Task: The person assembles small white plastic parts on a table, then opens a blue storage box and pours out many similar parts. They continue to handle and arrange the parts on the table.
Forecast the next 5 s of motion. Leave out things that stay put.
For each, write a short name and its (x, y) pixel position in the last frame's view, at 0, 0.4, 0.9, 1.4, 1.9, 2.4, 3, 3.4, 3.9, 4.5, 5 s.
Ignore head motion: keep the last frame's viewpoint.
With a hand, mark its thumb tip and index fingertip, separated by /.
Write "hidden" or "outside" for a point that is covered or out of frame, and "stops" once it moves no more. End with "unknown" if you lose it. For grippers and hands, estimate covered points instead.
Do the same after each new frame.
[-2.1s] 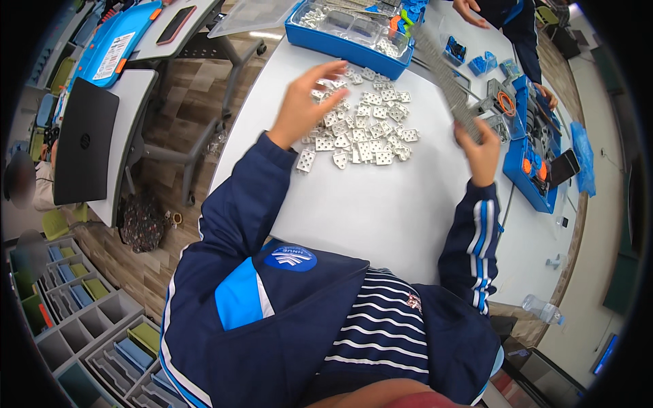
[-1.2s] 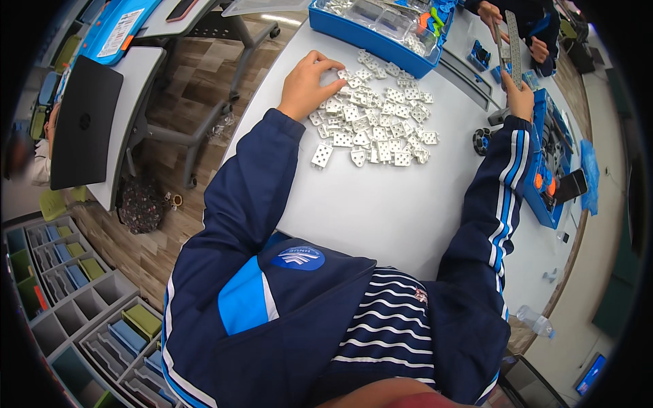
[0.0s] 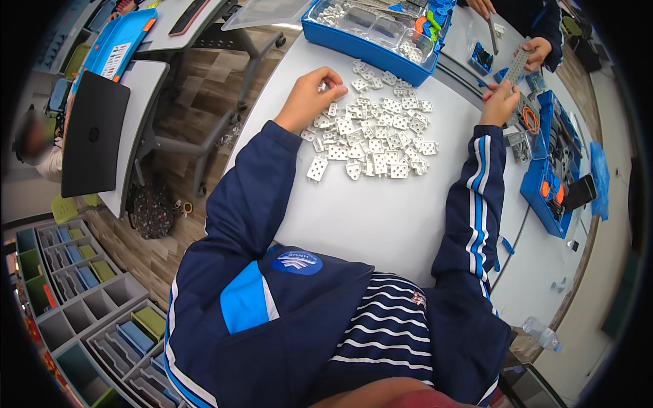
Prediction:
small white plastic connector: (322, 88) (334, 15) hidden hidden hidden hidden hidden hidden hidden hidden hidden
white perforated plastic piece: (409, 103) (409, 103) (409, 103) (411, 99) (526, 83) (521, 78) hidden hidden hidden hidden hidden
left hand: (347, 91)/(341, 87) (330, 11)/(338, 16) (360, 14)/(364, 14) (368, 14)/(369, 14) (393, 58)/(390, 54) (377, 99)/(378, 92) (412, 29)/(405, 22) (367, 67)/(356, 55) (364, 91)/(368, 78) (363, 90)/(373, 88) (363, 90)/(372, 86)
right hand: (505, 79)/(506, 80) (477, 70)/(474, 67) (473, 72)/(463, 72) (413, 109)/(411, 96) (527, 89)/(522, 87) (523, 87)/(518, 86) (518, 84)/(511, 77) (451, 82)/(448, 74) (419, 109)/(418, 92) (419, 99)/(409, 86) (416, 107)/(413, 94)

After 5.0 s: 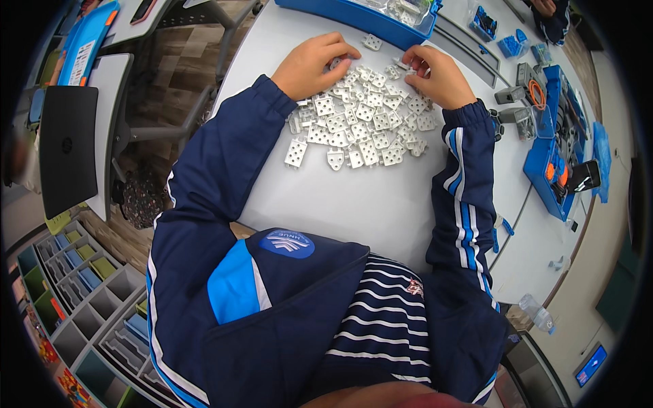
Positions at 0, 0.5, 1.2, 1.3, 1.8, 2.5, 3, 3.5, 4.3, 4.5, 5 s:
small white plastic connector: (335, 63) (334, 65) (338, 77) (329, 66) (294, 26) (354, 34) (339, 47) (324, 34) (327, 49) (330, 45) (291, 79)
small white plastic connector: (402, 64) (402, 65) (360, 50) hidden hidden hidden hidden hidden hidden hidden hidden
small white pegged bracket: hidden hidden hidden hidden hidden hidden hidden (401, 267) (449, 145) (440, 151) (431, 157)
left hand: (346, 61)/(357, 56) (347, 61)/(357, 56) (348, 41)/(367, 69) (330, 31)/(343, 52) (275, 6)/(309, 6) (335, 37)/(343, 39) (347, 52)/(343, 43) (336, 42)/(333, 36) (333, 44)/(318, 40) (338, 43)/(325, 41) (409, 204)/(405, 195)
right hand: (409, 78)/(406, 63) (402, 73)/(401, 59) (372, 68)/(370, 50) (386, 40)/(385, 27) outside (411, 47)/(403, 47) (461, 195)/(470, 179) (437, 287)/(449, 275) (441, 151)/(451, 139) (435, 152)/(445, 138) (442, 116)/(452, 100)

